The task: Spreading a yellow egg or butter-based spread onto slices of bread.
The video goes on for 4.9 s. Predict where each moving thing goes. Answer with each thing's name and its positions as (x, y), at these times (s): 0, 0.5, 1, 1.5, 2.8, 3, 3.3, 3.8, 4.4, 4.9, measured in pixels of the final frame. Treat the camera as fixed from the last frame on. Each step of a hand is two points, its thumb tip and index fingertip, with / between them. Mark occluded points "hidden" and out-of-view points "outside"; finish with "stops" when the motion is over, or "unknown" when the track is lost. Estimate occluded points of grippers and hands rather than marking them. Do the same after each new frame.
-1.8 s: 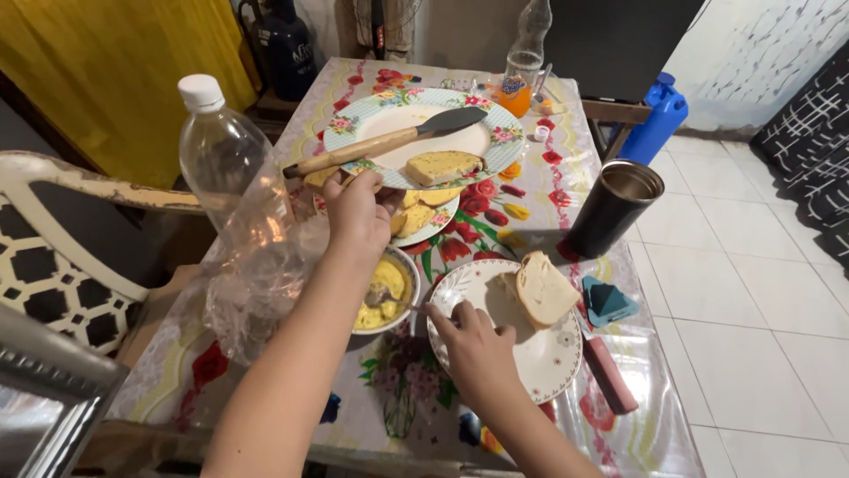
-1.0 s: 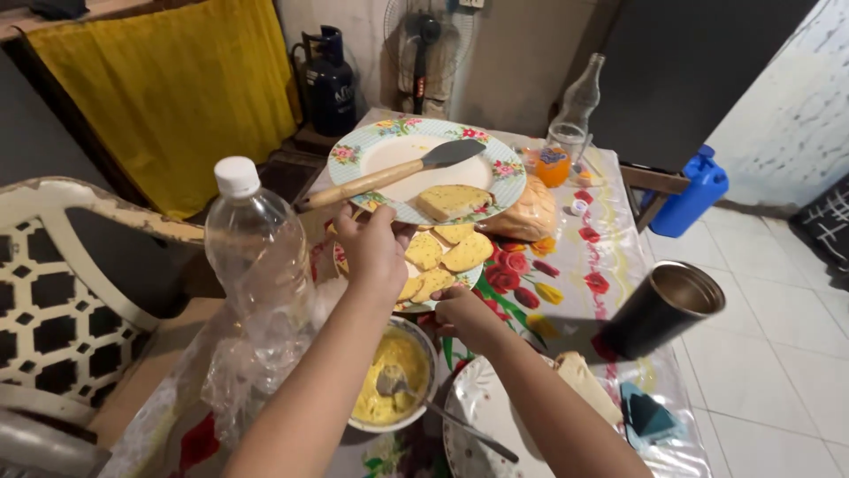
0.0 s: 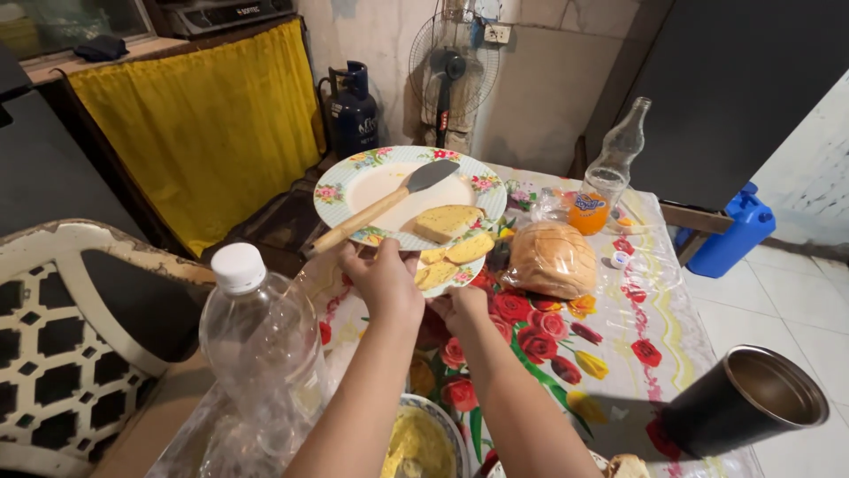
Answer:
large pale green floral plate: (410, 197) (406, 203) (408, 236) (425, 300) (425, 317) stops
plate full of buttered bread slices: (431, 256) (491, 222) (447, 212) stops
gray spatula with wooden handle: (390, 203) (381, 216) (389, 244) (402, 292) (421, 291) (417, 293) (423, 297) (476, 245) (611, 353) (611, 365)
left hand: (395, 241)/(355, 234) (394, 244)/(360, 240) (395, 285)/(358, 274) (400, 346)/(376, 327) (411, 299)/(403, 281) (419, 315)/(401, 301) (405, 305)/(400, 300) (463, 272)/(460, 258) (618, 371)/(612, 362) (624, 385)/(612, 360)
right hand: (446, 288)/(441, 281) (474, 241)/(474, 234) (495, 217)/(479, 211) (548, 232)/(546, 218) (556, 249)/(548, 232) (560, 265)/(549, 247) (592, 265)/(577, 247) (676, 264)/(664, 236) outside outside/(728, 455)

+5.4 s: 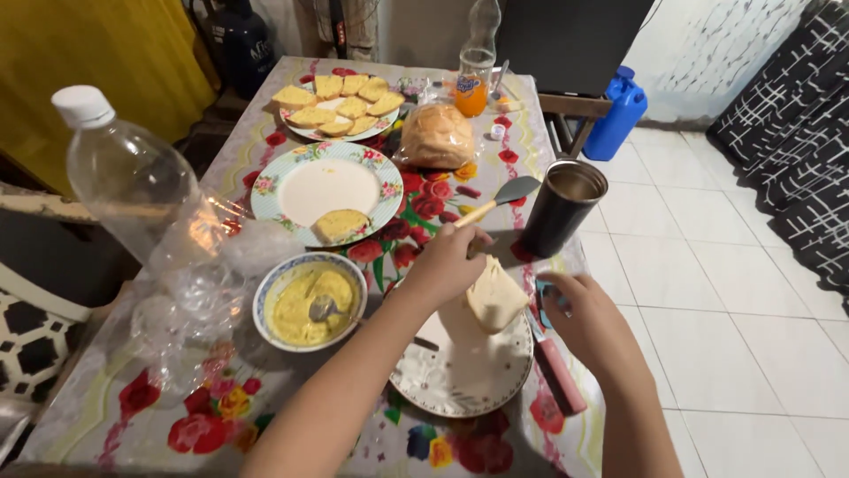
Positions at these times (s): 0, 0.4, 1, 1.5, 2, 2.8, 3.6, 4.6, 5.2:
metal spoon: (358, 321) (358, 321) (358, 321) (358, 321) (358, 321) (358, 321) (346, 314) (383, 308) (446, 338)
slice of white bread: (496, 295) (508, 292) (506, 285) (503, 297) (471, 283) (352, 299) (240, 318) (247, 315) (389, 331)
knife with pink handle: (552, 361) (548, 342) (553, 346) (561, 335) (570, 363) hidden (545, 366) stops
left hand: (482, 258)/(482, 241) (528, 326)/(505, 253) (519, 309)/(497, 247) (514, 296)/(505, 261) (437, 270)/(480, 262) (302, 300)/(336, 271) (182, 333)/(208, 293) (198, 328)/(218, 290) (336, 325)/(377, 307)
right hand: (545, 306)/(534, 279) (555, 372)/(569, 335) (557, 378)/(562, 333) (569, 371)/(576, 337) (556, 384)/(566, 345) (538, 356)/(542, 328) (408, 311)/(392, 294) (424, 302)/(427, 304) (486, 356)/(477, 334)

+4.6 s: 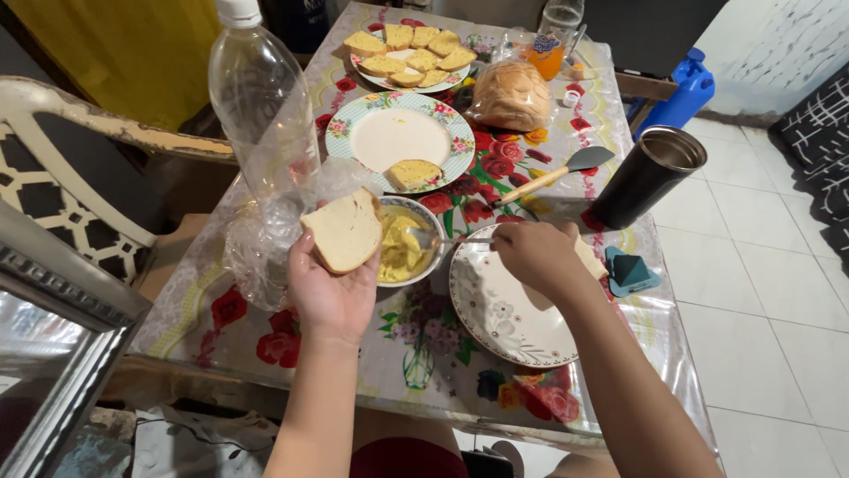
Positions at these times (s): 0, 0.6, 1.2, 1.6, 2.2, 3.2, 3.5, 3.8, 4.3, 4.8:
metal spoon: (470, 240) (538, 269) (564, 302) (589, 293) (570, 314) (572, 312) (566, 296) (568, 295) (586, 280) (581, 291)
slice of white bread: (344, 231) (470, 265) (491, 257) (491, 263) (494, 277) (487, 275) (497, 285) (498, 288) stops
left hand: (310, 232)/(327, 201) (426, 250)/(465, 238) (448, 245)/(479, 228) (450, 251)/(489, 232) (457, 263)/(488, 246) (449, 264)/(479, 242) (453, 269)/(490, 248) (451, 271)/(492, 250) (452, 277)/(492, 264) (461, 272)/(496, 249)
right hand: (500, 244)/(500, 248) (560, 298)/(553, 278) (593, 346)/(591, 320) (612, 336)/(609, 319) (593, 351)/(587, 329) (602, 354)/(596, 330) (585, 336)/(581, 315) (593, 337)/(590, 320) (608, 323)/(604, 306) (612, 335)/(606, 317)

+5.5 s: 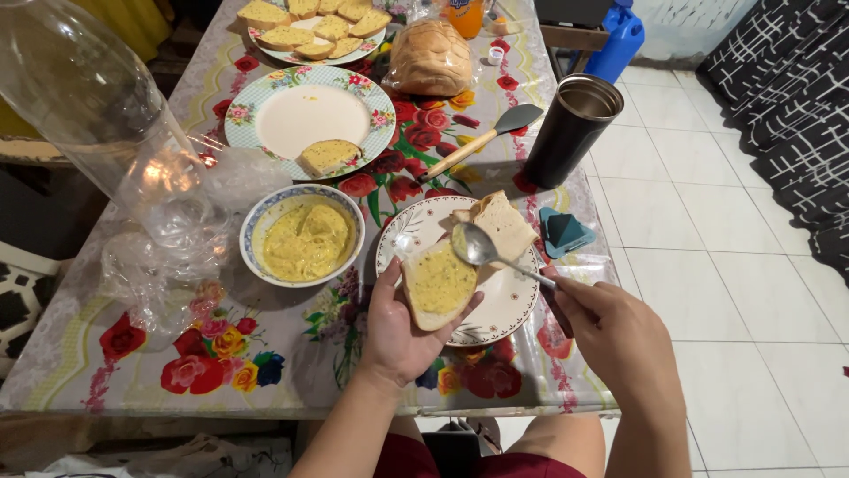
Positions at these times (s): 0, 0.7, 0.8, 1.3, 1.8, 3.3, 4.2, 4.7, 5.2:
metal spoon: (511, 266) (536, 256) (533, 258) (552, 238) (486, 267) (468, 291) (469, 281) (463, 305) (488, 294)
slice of white bread: (439, 283) (452, 295) (452, 299) (428, 276) (425, 275) (411, 252) (435, 264) (426, 260) (420, 261)
left hand: (391, 258)/(442, 241) (398, 260)/(475, 253) (400, 260)/(477, 255) (377, 258)/(434, 238) (384, 261)/(422, 228) (363, 239)/(400, 210) (397, 244)/(430, 213) (385, 241)/(424, 213) (377, 241)/(417, 212)
right hand: (560, 297)/(558, 282) (578, 293)/(558, 259) (578, 296)/(555, 261) (580, 268)/(573, 256) (538, 295)/(535, 280) (530, 323)/(525, 312) (519, 314)/(518, 299) (526, 336)/(520, 321) (542, 329)/(538, 312)

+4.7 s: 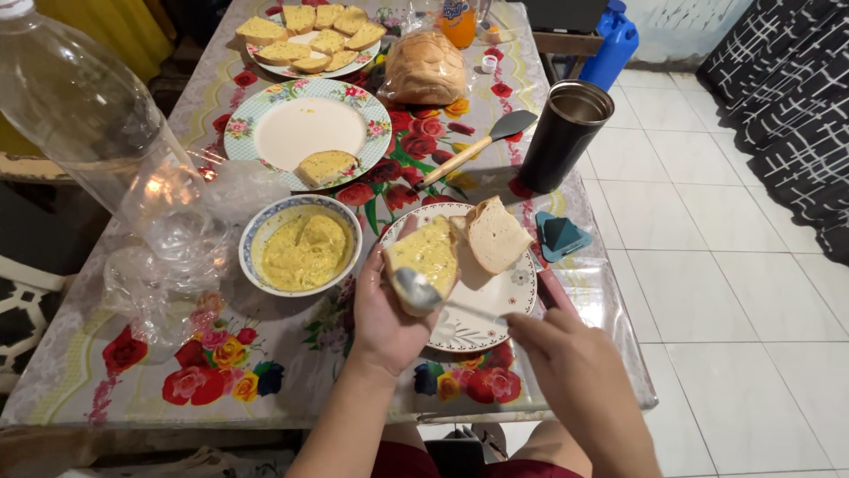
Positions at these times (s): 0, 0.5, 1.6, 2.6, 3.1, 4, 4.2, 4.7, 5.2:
metal spoon: (459, 307) (484, 296) (467, 303) (474, 298) (481, 286) (505, 280) (478, 293) (479, 279) (514, 261)
slice of white bread: (422, 263) (416, 264) (412, 257) (433, 269) (447, 279) (447, 272) (448, 271) (454, 281) (453, 287)
left hand: (381, 245)/(419, 218) (374, 245)/(413, 216) (365, 245)/(395, 211) (391, 247)/(439, 223) (411, 250)/(458, 231) (404, 243)/(454, 222) (411, 246)/(459, 223) (420, 256)/(464, 234) (412, 255)/(453, 244)
right hand: (521, 337)/(515, 321) (537, 330)/(532, 312) (521, 342)/(510, 314) (532, 320)/(522, 296) (542, 312)/(532, 291) (572, 308)/(562, 285) (540, 320)/(527, 297) (541, 307)/(532, 284) (573, 293)/(564, 273)

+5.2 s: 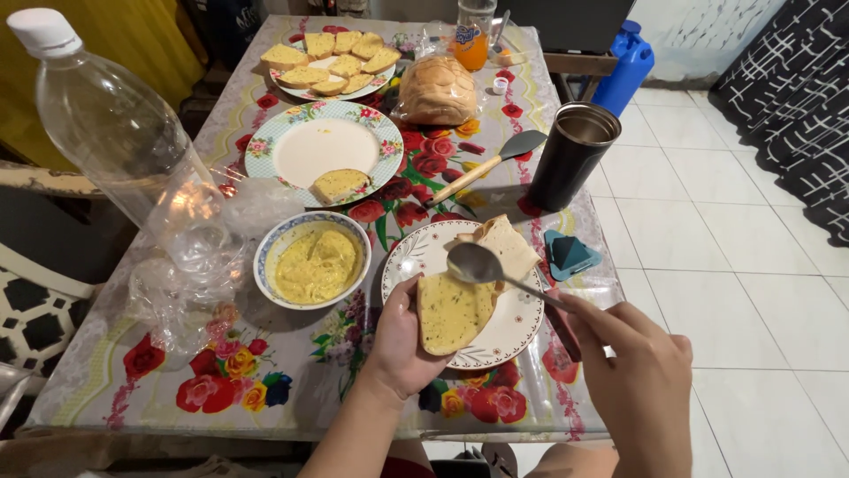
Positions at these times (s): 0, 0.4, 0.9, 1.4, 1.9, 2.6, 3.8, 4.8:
metal spoon: (517, 284) (543, 258) (495, 243) (455, 205) (474, 168) (477, 174) (564, 232) (444, 237)
slice of white bread: (456, 309) (441, 291) (373, 245) (298, 179) (354, 142) (370, 146) stops
slice of white bread: (508, 248) (508, 248) (508, 248) (508, 248) (508, 248) (508, 248) (508, 237) (423, 289)
left hand: (418, 277)/(458, 266) (406, 268)/(440, 257) (336, 243)/(376, 219) (243, 187)/(293, 165) (311, 108)/(353, 127) (350, 104)/(350, 132) (510, 272)/(514, 199) (380, 269)/(420, 253)
right hand: (577, 316)/(567, 296) (594, 298)/(595, 279) (539, 280)/(540, 268) (496, 232)/(499, 225) (515, 199)/(516, 191) (518, 204)/(519, 197) (603, 280)/(606, 273) (492, 264)/(491, 247)

